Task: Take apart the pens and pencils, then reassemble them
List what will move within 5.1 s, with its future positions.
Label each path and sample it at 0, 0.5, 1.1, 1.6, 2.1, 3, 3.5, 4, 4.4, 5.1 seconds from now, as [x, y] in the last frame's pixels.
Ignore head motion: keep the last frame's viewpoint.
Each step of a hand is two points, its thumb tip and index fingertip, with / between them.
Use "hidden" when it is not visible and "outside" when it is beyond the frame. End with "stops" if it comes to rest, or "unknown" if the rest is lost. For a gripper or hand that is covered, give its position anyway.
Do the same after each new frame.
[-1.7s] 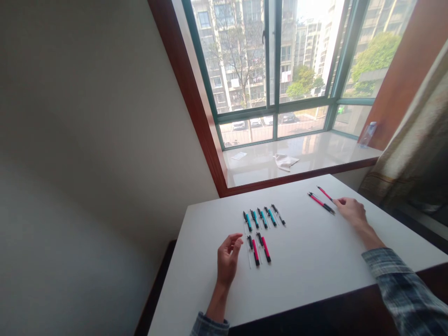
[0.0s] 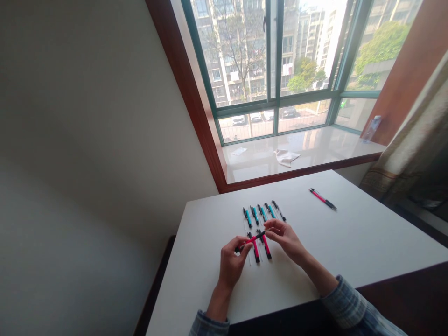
pink pen barrel: [249, 242] [246, 243] [244, 244] [238, 242] [238, 239] [237, 240] [237, 241] [237, 240] [241, 243] [244, 245]
black pen grip: [261, 235] [259, 235] [253, 235] [243, 232] [243, 229] [243, 229] [242, 230] [241, 228] [250, 233] [251, 239]
left hand: [252, 244]/[252, 245] [249, 241]/[251, 246] [250, 243]/[252, 249] [242, 240]/[248, 245] [242, 238]/[246, 244] [243, 239]/[246, 245] [242, 239]/[245, 247] [242, 238]/[245, 246] [247, 243]/[250, 245] [248, 243]/[251, 251]
right hand: [265, 233]/[264, 228] [266, 230]/[265, 228] [262, 231]/[260, 225] [266, 224]/[266, 214] [271, 236]/[266, 231] [269, 233]/[266, 236] [269, 229]/[264, 229] [269, 229]/[264, 227] [259, 236]/[271, 244] [254, 233]/[257, 235]

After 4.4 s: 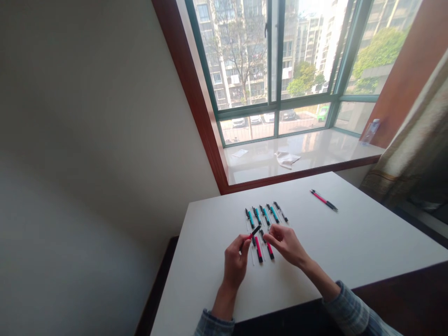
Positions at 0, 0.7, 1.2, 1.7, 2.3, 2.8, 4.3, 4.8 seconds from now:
black pen grip: [255, 231] [257, 236] [254, 234] [255, 236] [254, 234] [252, 235] [274, 222] [277, 239]
right hand: [263, 235]/[274, 243] [259, 232]/[261, 234] [256, 232]/[252, 217] [256, 234]/[253, 214] [257, 231]/[253, 216] [255, 232]/[253, 218] [274, 226]/[271, 220] [278, 242]/[274, 233]

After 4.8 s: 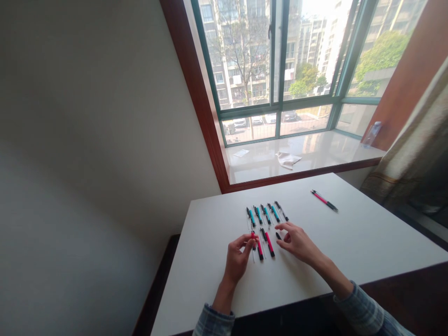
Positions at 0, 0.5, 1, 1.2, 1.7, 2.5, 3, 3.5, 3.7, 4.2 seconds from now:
pink pen barrel: [251, 238] [251, 237] [251, 238] [252, 238] [252, 239] [253, 241] [247, 236] [246, 243] [245, 242] [238, 240]
thin pen refill: [252, 228] [252, 227] [252, 227] [252, 227] [253, 230] [258, 231] [281, 214] [259, 245] [260, 245] [257, 251]
left hand: [255, 239]/[259, 238] [256, 238]/[259, 239] [256, 238]/[259, 240] [256, 238]/[259, 240] [257, 239]/[259, 240] [259, 243]/[260, 242] [248, 236]/[252, 244] [258, 243]/[258, 245] [258, 243]/[258, 250] [249, 236]/[249, 240]
right hand: [279, 240]/[275, 231] [278, 236]/[274, 230] [275, 234]/[273, 230] [275, 233]/[272, 229] [273, 230]/[272, 227] [258, 237]/[257, 237] [281, 215]/[277, 217] [259, 250]/[256, 252] [259, 250]/[257, 250] [263, 258]/[262, 258]

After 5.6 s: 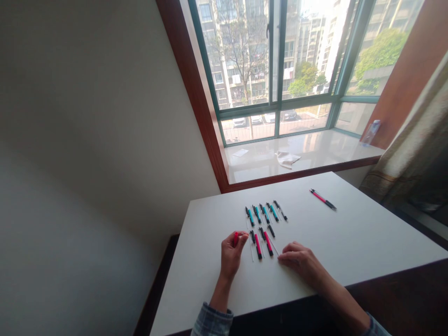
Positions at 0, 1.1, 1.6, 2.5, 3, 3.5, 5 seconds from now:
pink pen barrel: [236, 239] [236, 240] [238, 240] [245, 246] [240, 234] [240, 231] [263, 236]
left hand: [247, 234]/[249, 237] [247, 235]/[249, 237] [250, 236]/[252, 239] [256, 244]/[260, 251] [245, 235]/[250, 229] [242, 233]/[248, 233] [259, 244]/[258, 243]
right hand: [282, 259]/[278, 263] [277, 253]/[273, 255] [275, 251]/[269, 244] [256, 249]/[247, 247] [272, 233]/[264, 222] [273, 232]/[266, 226] [269, 230]/[268, 226]

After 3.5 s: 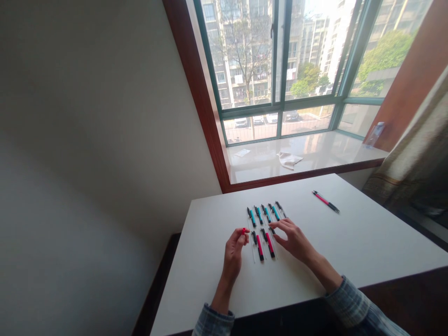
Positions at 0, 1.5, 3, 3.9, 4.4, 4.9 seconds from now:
pink pen barrel: [242, 231] [265, 238] [287, 237] [281, 238] [279, 239] [280, 242]
left hand: [244, 234]/[250, 234] [262, 246]/[260, 245] [259, 243]/[256, 243] [259, 243]/[256, 243] stops
right hand: [275, 234]/[268, 227] [272, 231]/[270, 228] [290, 243]/[288, 241] [283, 247]/[279, 245] [281, 247]/[276, 245] [276, 244]/[273, 242]

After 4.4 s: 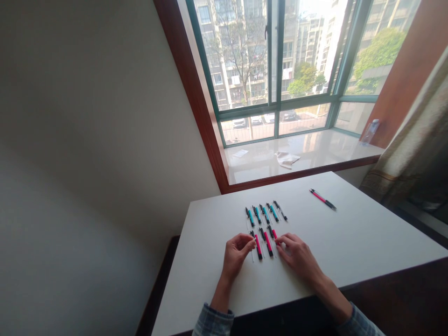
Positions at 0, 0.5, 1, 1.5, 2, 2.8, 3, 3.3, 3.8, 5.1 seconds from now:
pink pen with black grip: [323, 199] [323, 199] [323, 199] [323, 199] [323, 199] [323, 199] [323, 199] [324, 199] [324, 199] [265, 219]
left hand: [257, 242]/[255, 242] [259, 244]/[257, 243] [259, 246]/[258, 243] [254, 239]/[252, 235] [253, 239]/[252, 235] [253, 239]/[253, 237] [254, 239]/[253, 237] [253, 238]/[253, 236] [253, 237]/[253, 236] [261, 225]/[262, 224]
right hand: [279, 246]/[274, 244] [273, 242]/[270, 241] [262, 243]/[260, 246] [271, 233]/[267, 236] [271, 236]/[267, 240] [305, 212]/[303, 212] [324, 201]/[324, 202] [329, 202]/[331, 205] [327, 204]/[326, 204] [280, 209]/[281, 218]

